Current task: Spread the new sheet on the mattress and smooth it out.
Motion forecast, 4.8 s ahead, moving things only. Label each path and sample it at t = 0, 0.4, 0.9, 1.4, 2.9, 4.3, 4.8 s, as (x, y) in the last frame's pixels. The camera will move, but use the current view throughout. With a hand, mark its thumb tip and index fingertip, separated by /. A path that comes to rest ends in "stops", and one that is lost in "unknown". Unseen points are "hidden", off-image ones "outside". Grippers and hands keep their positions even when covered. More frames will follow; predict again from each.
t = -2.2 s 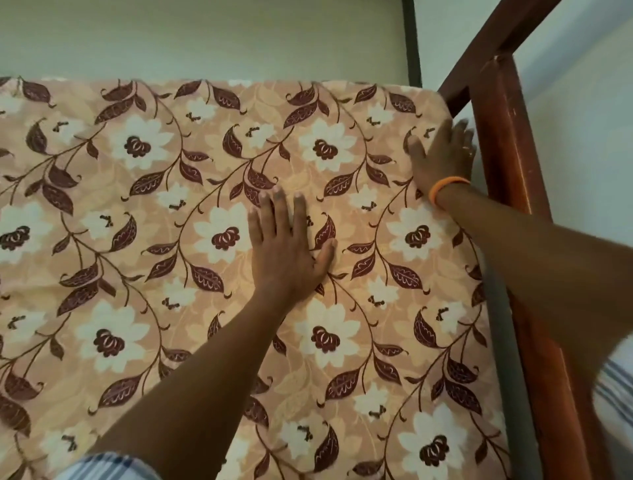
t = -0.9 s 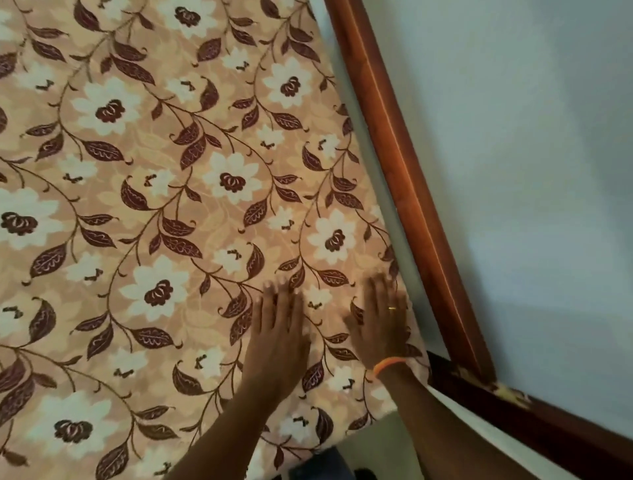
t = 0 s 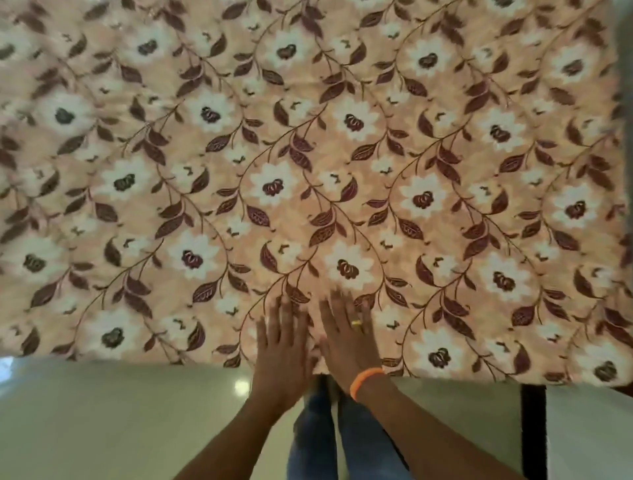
left hand: (316, 349)/(299, 310) (308, 348)/(305, 333) (267, 358)/(268, 328) (189, 301)/(170, 270) (13, 294)/(27, 281) outside outside
right hand: (319, 342)/(325, 298) (340, 305)/(353, 259) (307, 366)/(292, 333) (216, 237)/(244, 201) (46, 270)/(60, 232) (73, 121)/(116, 105) outside

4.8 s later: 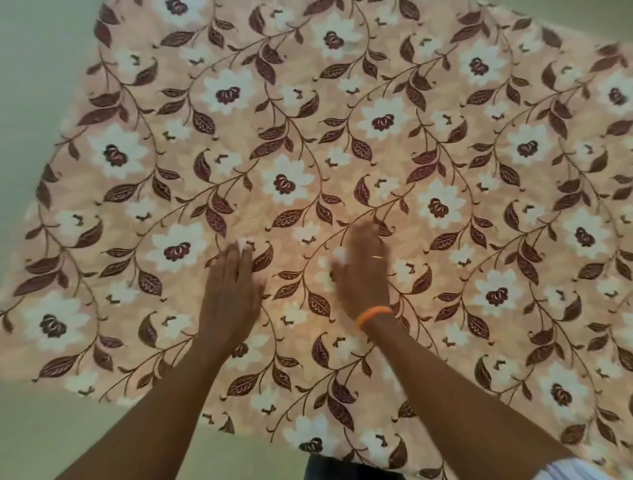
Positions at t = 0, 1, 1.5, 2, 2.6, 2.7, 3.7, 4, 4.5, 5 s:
left hand: (260, 276)/(243, 249) (60, 307)/(38, 278) (34, 309)/(10, 287) (22, 276)/(17, 263) outside outside (8, 458)/(23, 443) outside unknown
right hand: (329, 260)/(352, 227) (75, 289)/(77, 251) (42, 244)/(74, 202) (99, 249)/(143, 220) (59, 297)/(84, 263) (112, 298)/(160, 267) outside/(182, 475) outside unknown

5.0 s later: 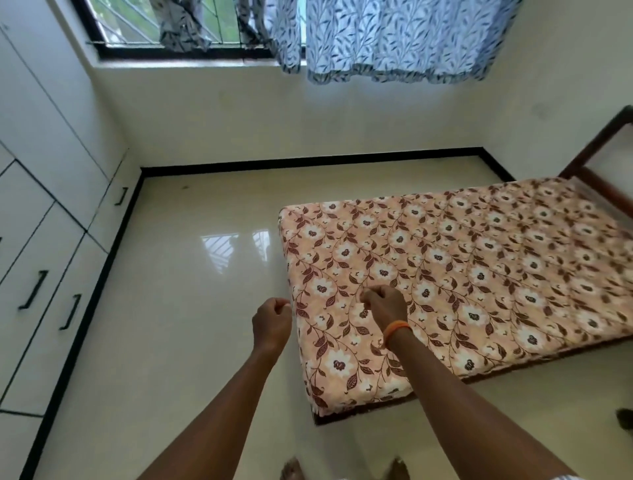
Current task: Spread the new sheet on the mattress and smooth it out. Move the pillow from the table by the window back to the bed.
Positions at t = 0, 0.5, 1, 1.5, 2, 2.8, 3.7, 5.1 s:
left hand: (286, 304)/(289, 303) (331, 350)/(334, 346) outside unknown
right hand: (366, 295)/(362, 298) (428, 335)/(425, 341) outside unknown

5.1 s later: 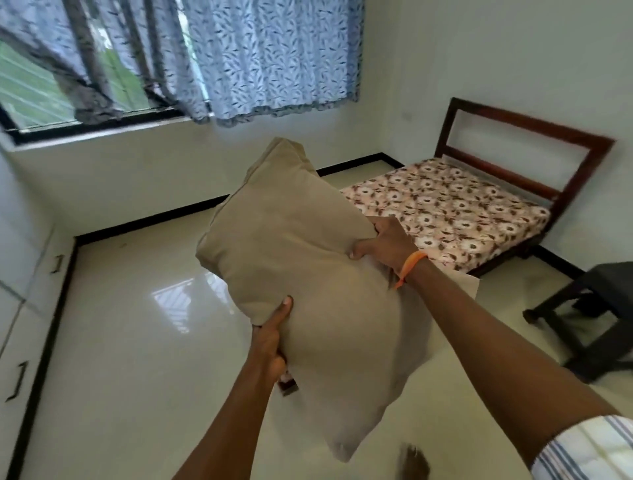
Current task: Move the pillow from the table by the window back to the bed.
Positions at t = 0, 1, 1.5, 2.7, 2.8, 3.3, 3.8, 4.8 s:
beige pillow: (316, 292) (502, 161) (517, 147) (482, 169) stops
left hand: (291, 298)/(280, 296) (493, 148)/(482, 160) (513, 134)/(501, 145) (496, 158)/(478, 173) (497, 157)/(480, 170) (489, 148)/(480, 154) (458, 165)/(452, 172) (294, 322)/(296, 329)
right hand: (354, 258)/(348, 236) (527, 127)/(525, 120) (534, 115)/(530, 112) (505, 159)/(509, 155) (506, 157)/(509, 154) (496, 140)/(492, 140) (460, 156)/(455, 158) (274, 280)/(271, 280)

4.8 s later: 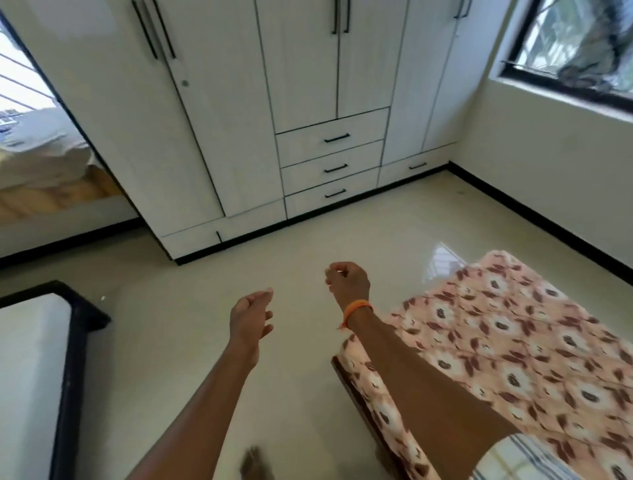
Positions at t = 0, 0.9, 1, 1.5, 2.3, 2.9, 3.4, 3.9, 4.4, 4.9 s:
beige pillow: (42, 150) (42, 150) (42, 150) (42, 150) (41, 151) (46, 184) (121, 213) (237, 244) (404, 416) outside
left hand: (270, 290)/(269, 295) (54, 150)/(57, 155) (40, 139)/(41, 144) (19, 126)/(16, 132) outside/(6, 148) outside/(12, 188) (85, 203)/(106, 224) (220, 214)/(233, 232) (391, 343)/(391, 346) outside
right hand: (329, 271)/(329, 270) (94, 147)/(95, 149) (78, 137)/(77, 138) (43, 126)/(59, 128) (58, 126)/(66, 134) (43, 157)/(67, 160) (108, 182)/(128, 177) (243, 225)/(258, 221) (479, 465)/(503, 467) outside

